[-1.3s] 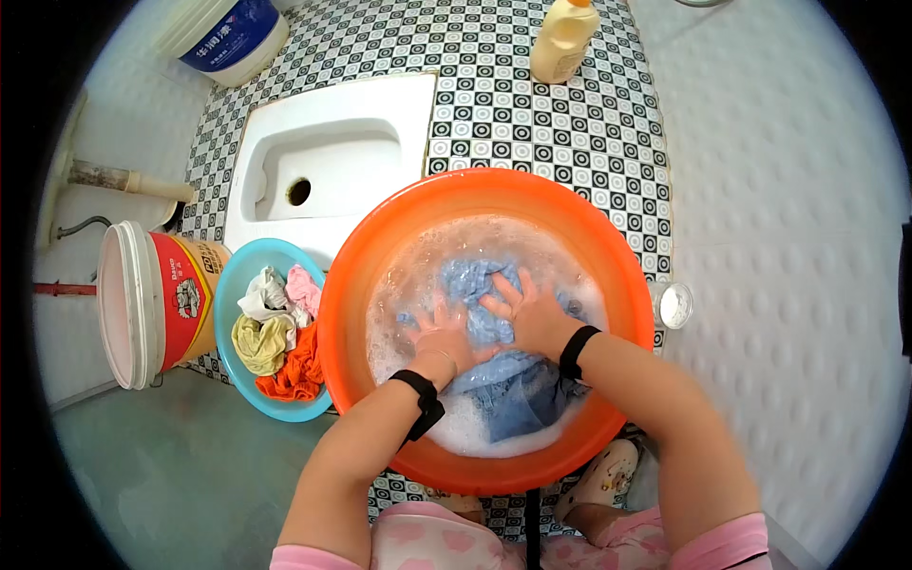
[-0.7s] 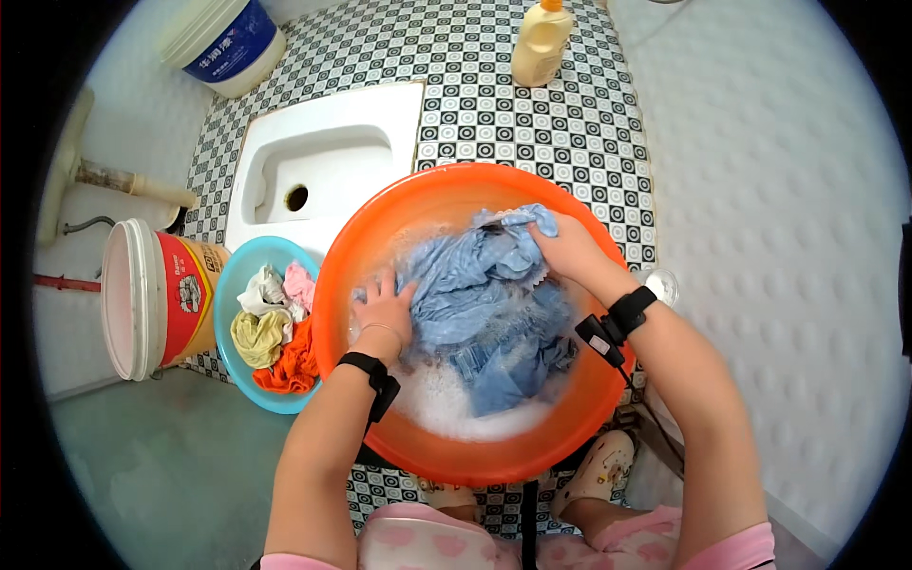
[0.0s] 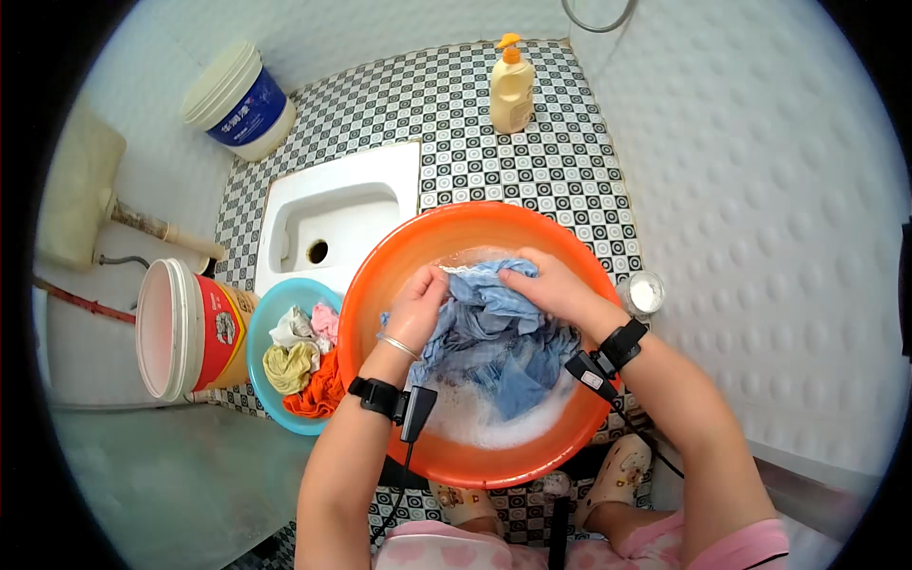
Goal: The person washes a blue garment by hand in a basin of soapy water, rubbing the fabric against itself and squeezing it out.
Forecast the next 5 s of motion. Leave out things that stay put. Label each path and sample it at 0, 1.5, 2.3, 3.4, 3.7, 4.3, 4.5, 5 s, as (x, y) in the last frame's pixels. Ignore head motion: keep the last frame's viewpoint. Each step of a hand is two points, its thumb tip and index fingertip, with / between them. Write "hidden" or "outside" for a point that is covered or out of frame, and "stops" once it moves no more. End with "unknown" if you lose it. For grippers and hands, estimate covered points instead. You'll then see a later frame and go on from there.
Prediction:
light blue checked garment: (473, 306) (472, 298) (470, 307) (474, 292) (486, 258) (468, 320) (466, 322) (458, 313)
left hand: (444, 269)/(449, 280) (438, 317)/(438, 310) (448, 345)/(423, 343) (505, 301)/(475, 228) (518, 301)/(487, 244) (468, 365)/(458, 313) (474, 384)/(465, 338) (449, 307)/(436, 287)
right hand: (500, 270)/(503, 258) (530, 230)/(533, 227) (573, 289)/(567, 279) (484, 259)/(466, 241) (480, 216)/(464, 192) (488, 328)/(478, 292) (480, 362)/(471, 324) (468, 288)/(468, 277)

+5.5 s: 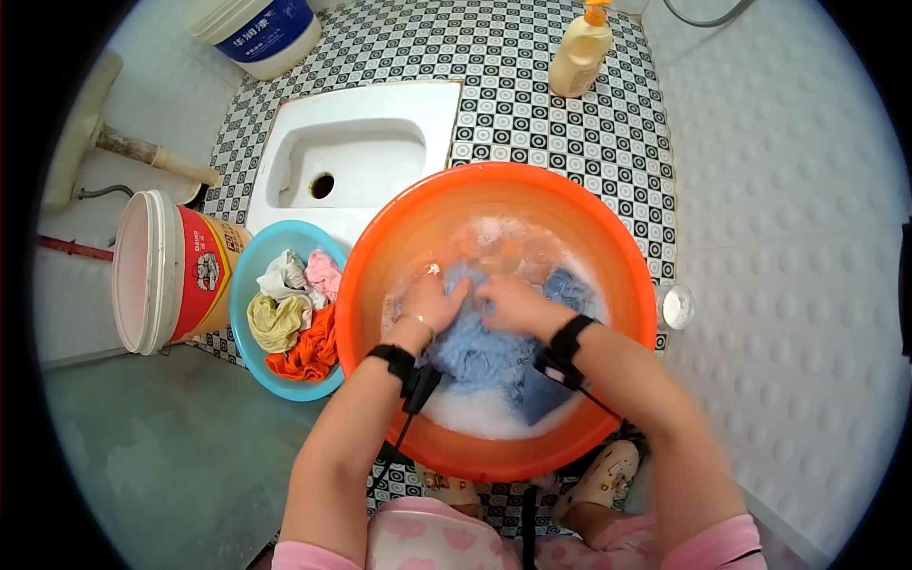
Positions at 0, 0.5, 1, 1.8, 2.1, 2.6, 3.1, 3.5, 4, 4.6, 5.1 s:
light blue checked garment: (470, 335) (479, 329) (475, 291) (479, 310) (480, 296) (485, 281) (489, 308) (481, 298) (512, 319) (486, 306) (492, 313)
left hand: (470, 283)/(451, 278) (488, 394)/(487, 334) (468, 273)/(446, 248) (504, 388)/(482, 324) (468, 336)/(462, 295) (457, 271)/(437, 285) (466, 288)/(457, 275) (434, 231)/(441, 237) (484, 257)/(501, 270) (443, 224)/(475, 223) (455, 239)/(476, 247)
right hand: (490, 319)/(486, 300) (519, 367)/(492, 334) (489, 254)/(488, 240) (524, 361)/(486, 323) (505, 308)/(479, 277) (537, 318)/(527, 291) (514, 314)/(529, 288) (522, 257)/(523, 256) (478, 279)/(484, 275) (523, 289)/(515, 275) (494, 273)/(508, 255)

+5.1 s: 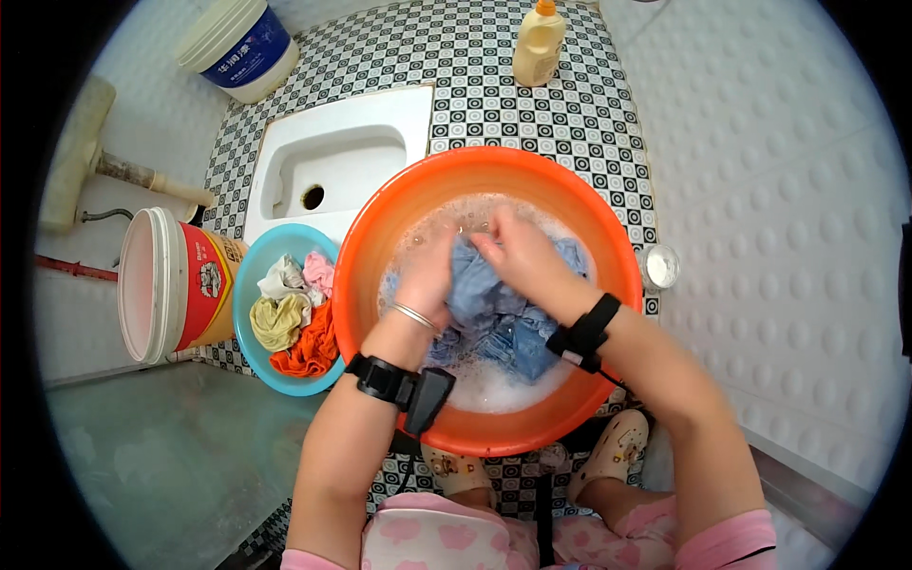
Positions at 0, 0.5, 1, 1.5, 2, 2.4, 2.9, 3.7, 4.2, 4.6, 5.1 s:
light blue checked garment: (477, 285) (475, 267) (518, 189) (463, 235) (467, 265) (455, 266) (464, 242) (467, 220) (461, 286) (454, 282) (474, 283)
left hand: (436, 220)/(457, 228) (475, 296)/(441, 222) (502, 219)/(486, 187) (455, 232)/(450, 208) (487, 327)/(471, 266) (461, 313)/(461, 280) (466, 247)/(431, 197) (426, 256)/(411, 236) (483, 341)/(451, 280) (447, 300)/(437, 267) (422, 238)/(420, 254)
right hand: (474, 246)/(485, 229) (544, 254)/(522, 232) (571, 158)/(538, 130) (465, 252)/(449, 191) (522, 305)/(487, 263) (505, 304)/(483, 263) (489, 222)/(479, 197) (520, 187)/(514, 148) (488, 314)/(464, 276) (476, 275)/(461, 248) (458, 235)/(462, 213)

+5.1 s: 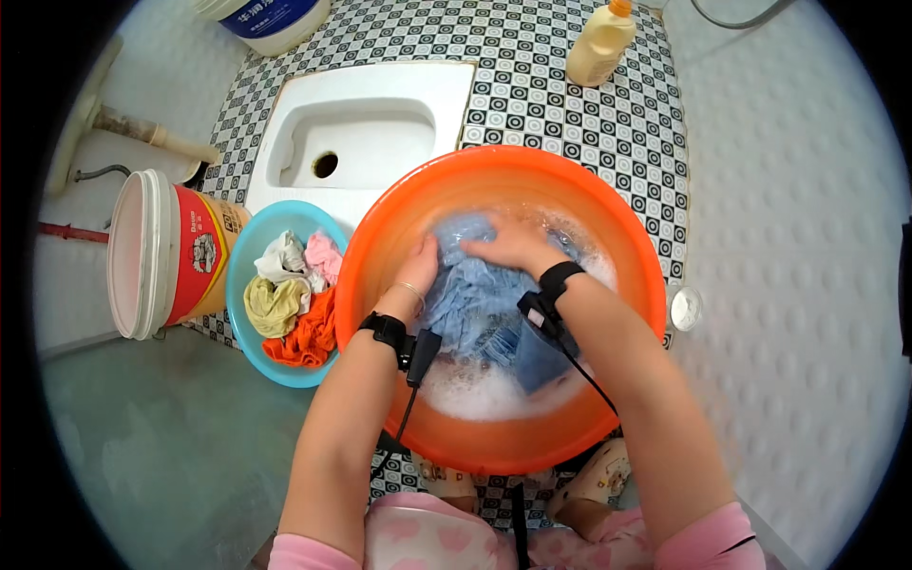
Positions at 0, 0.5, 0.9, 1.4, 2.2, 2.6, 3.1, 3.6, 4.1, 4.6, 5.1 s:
light blue checked garment: (473, 289) (473, 324) (472, 323) (464, 297) (477, 319) (467, 285) (487, 270) (495, 275) (487, 284) (488, 274) (490, 329)
left hand: (423, 234)/(417, 247) (480, 356)/(461, 322) (444, 305)/(432, 289) (419, 255)/(417, 268) (478, 352)/(458, 308) (456, 279)/(432, 247) (460, 317)/(454, 260) (466, 300)/(473, 267) (487, 331)/(477, 278) (462, 239)/(422, 207) (480, 321)/(469, 306)
right hand: (464, 236)/(470, 211) (520, 362)/(504, 351) (483, 290)/(461, 280) (499, 252)/(506, 217) (497, 347)/(468, 319) (476, 282)/(453, 251) (523, 325)/(538, 277) (514, 250)/(527, 213) (500, 324)/(490, 277) (501, 225)/(519, 199) (500, 341)/(495, 299)

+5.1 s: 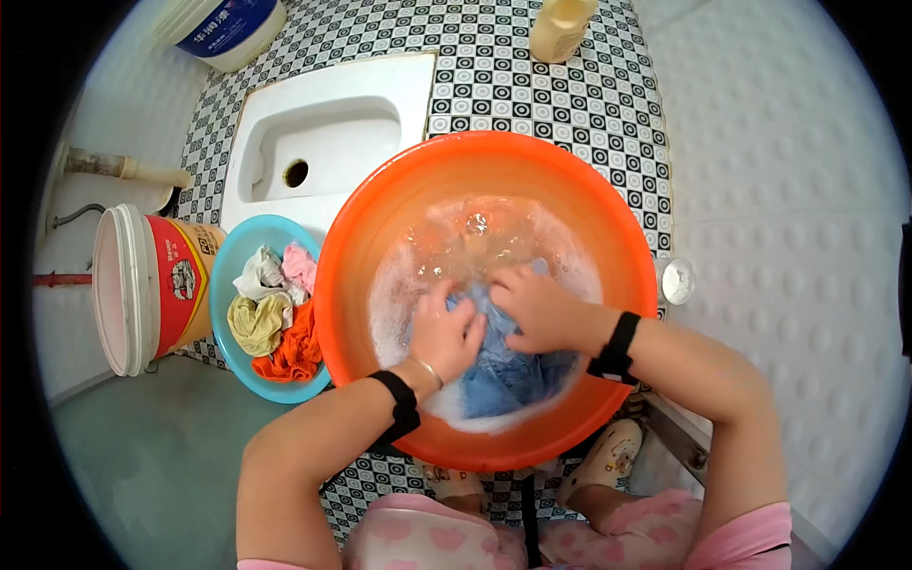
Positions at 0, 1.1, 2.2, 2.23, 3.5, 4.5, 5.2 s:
light blue checked garment: (492, 321) (492, 265) (482, 254) (482, 253) (494, 274) (486, 264) (474, 249)
left hand: (481, 314)/(468, 300) (462, 227)/(446, 221) (470, 245)/(447, 226) (464, 236)/(437, 218) (485, 255)/(468, 242) (480, 318)/(472, 269) (434, 205)/(417, 210)
right hand: (503, 332)/(494, 290) (485, 234)/(499, 202) (497, 237)/(505, 218) (494, 228)/(505, 207) (501, 258)/(509, 246) (515, 314)/(493, 271) (490, 194)/(501, 179)

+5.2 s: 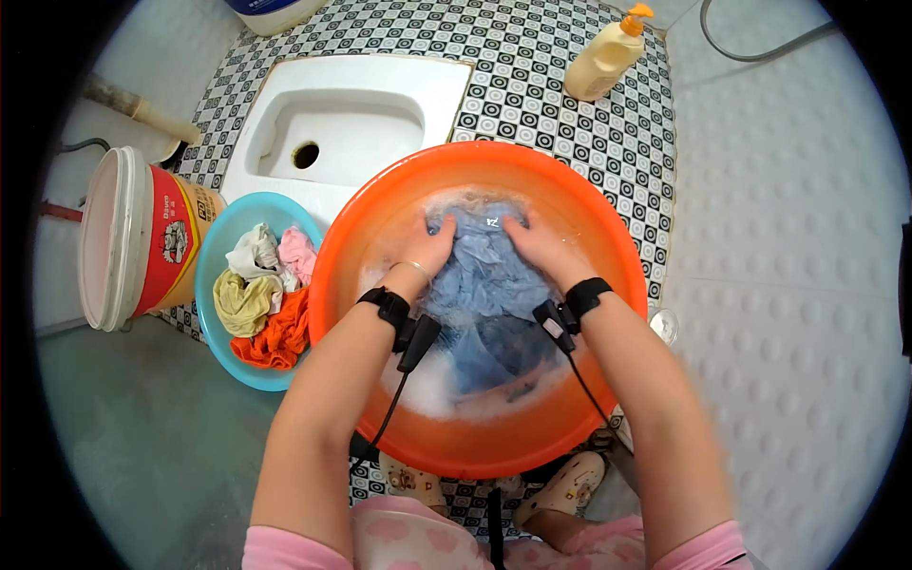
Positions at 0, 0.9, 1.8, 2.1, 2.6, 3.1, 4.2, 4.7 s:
light blue checked garment: (482, 266) (490, 325) (512, 272) (491, 285) (478, 292) (501, 272) (530, 290) (473, 286)
left hand: (452, 216)/(432, 217) (483, 343)/(475, 311) (451, 230)/(433, 228) (427, 332)/(411, 304) (479, 365)/(457, 286) (522, 336)/(447, 251) (565, 364)/(590, 273) (337, 260)/(412, 220)
right hand: (508, 217)/(519, 204) (512, 342)/(503, 330) (546, 281)/(545, 233) (520, 298)/(531, 257) (505, 243)/(516, 195) (524, 219)/(494, 187) (578, 215)/(492, 229) (531, 242)/(487, 240)

